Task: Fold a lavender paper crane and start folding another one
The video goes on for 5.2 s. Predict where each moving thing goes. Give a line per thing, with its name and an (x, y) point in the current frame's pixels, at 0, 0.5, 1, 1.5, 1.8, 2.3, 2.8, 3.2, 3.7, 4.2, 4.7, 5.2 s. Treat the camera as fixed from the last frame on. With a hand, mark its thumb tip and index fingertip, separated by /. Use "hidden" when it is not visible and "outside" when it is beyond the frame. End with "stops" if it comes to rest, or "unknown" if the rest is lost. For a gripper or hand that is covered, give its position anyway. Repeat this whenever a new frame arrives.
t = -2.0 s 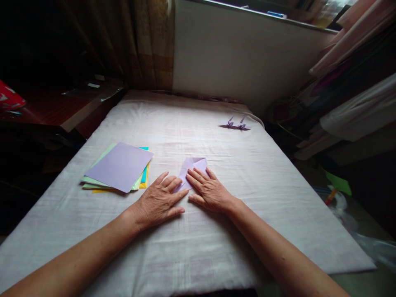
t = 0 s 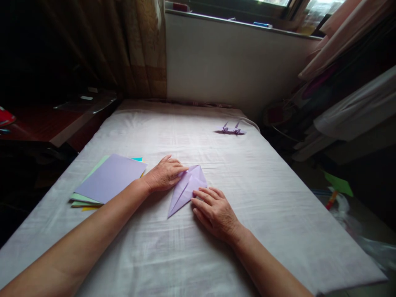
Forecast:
creased lavender origami paper: (187, 187) (180, 177) (183, 192) (178, 191) (176, 189) (177, 190) (181, 189) (180, 187) (181, 183) stops
left hand: (179, 176)/(188, 171) (173, 189)/(172, 190) (186, 212)/(176, 212) (172, 182)/(176, 177) (171, 178)/(173, 170) (170, 183)/(169, 173) (170, 215)/(174, 187) (164, 223)/(173, 194) (169, 193)/(167, 195) (189, 208)/(195, 198) (195, 222)/(198, 201) (195, 223)/(196, 201)
right hand: (196, 209)/(190, 201) (205, 196)/(193, 188) (192, 197)/(189, 197) (191, 218)/(192, 205) (195, 213)/(191, 205) (199, 204)/(195, 203) (201, 202)/(198, 199) (200, 200)/(199, 202) (202, 198)/(203, 201) stops

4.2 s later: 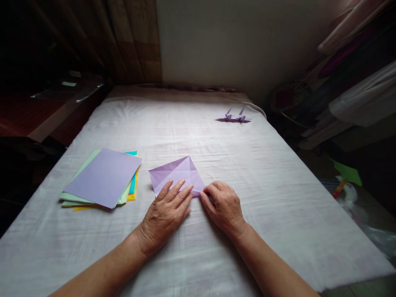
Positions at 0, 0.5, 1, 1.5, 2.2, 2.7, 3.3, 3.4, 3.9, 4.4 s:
left hand: (188, 205)/(195, 194) (194, 219)/(198, 197) stops
right hand: (201, 191)/(205, 196) (202, 190)/(205, 196) (205, 191)/(204, 194) (205, 191)/(205, 194) (206, 200)/(199, 194) (205, 200)/(198, 195) (210, 203)/(204, 195) (215, 203)/(208, 195) (212, 204)/(207, 195) (203, 210)/(197, 196)

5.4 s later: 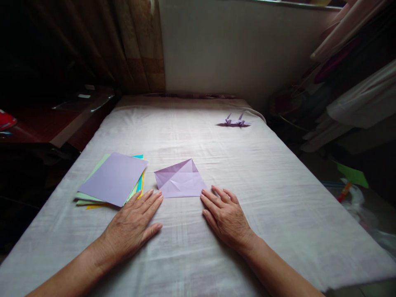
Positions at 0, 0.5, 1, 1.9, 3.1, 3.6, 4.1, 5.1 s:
creased lavender origami paper: (181, 181) (184, 182) (189, 180) (193, 186) (191, 182) stops
left hand: (161, 224)/(164, 199) (186, 209)/(185, 193) (181, 192)/(188, 189) (174, 200)/(184, 196) (177, 201)/(182, 192) (179, 203)/(186, 198) stops
right hand: (204, 209)/(199, 197) (207, 212)/(200, 199) (204, 170)/(197, 168) (208, 194)/(206, 196) (199, 180)/(201, 181) (200, 179)/(201, 176) (199, 179)/(201, 176) (189, 210)/(184, 187)

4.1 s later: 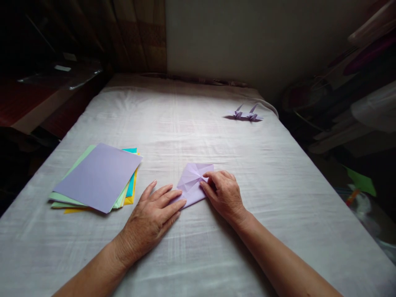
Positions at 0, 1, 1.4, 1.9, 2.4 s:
left hand: (177, 210)/(186, 202) (177, 212)/(186, 202) (150, 224)/(161, 218) (167, 218)/(172, 210) (168, 214)/(172, 204)
right hand: (202, 181)/(203, 178) (188, 217)/(184, 189) stops

